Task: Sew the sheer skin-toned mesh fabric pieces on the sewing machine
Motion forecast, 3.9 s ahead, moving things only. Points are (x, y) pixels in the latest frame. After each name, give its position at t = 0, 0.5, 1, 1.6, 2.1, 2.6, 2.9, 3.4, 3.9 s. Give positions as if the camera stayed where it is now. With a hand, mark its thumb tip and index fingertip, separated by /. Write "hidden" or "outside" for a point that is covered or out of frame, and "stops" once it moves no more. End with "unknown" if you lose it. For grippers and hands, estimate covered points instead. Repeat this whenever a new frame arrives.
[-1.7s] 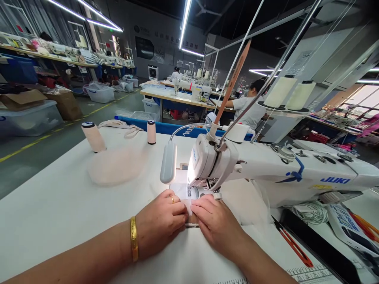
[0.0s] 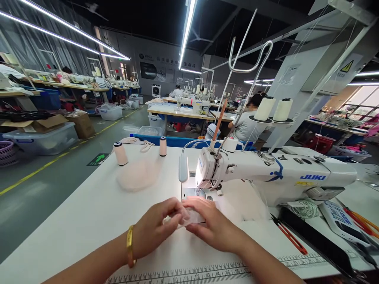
sheer skin-toned mesh piece: (183, 215) (122, 243) (121, 176) (128, 175) (156, 172) stops
sheer skin-toned mesh piece: hidden hidden hidden hidden hidden (228, 220) (219, 234) (198, 230) (211, 233)
left hand: (181, 214)/(181, 220) (155, 207)/(147, 213) (126, 159)/(126, 165) (128, 167)/(128, 163) unknown
right hand: (189, 226)/(185, 211) (149, 208)/(158, 218) (143, 162)/(148, 167) (151, 164)/(152, 162) (177, 220)/(181, 218) (227, 260)/(219, 245) (225, 272)/(218, 258) (207, 231)/(207, 240) (219, 233)/(217, 218)

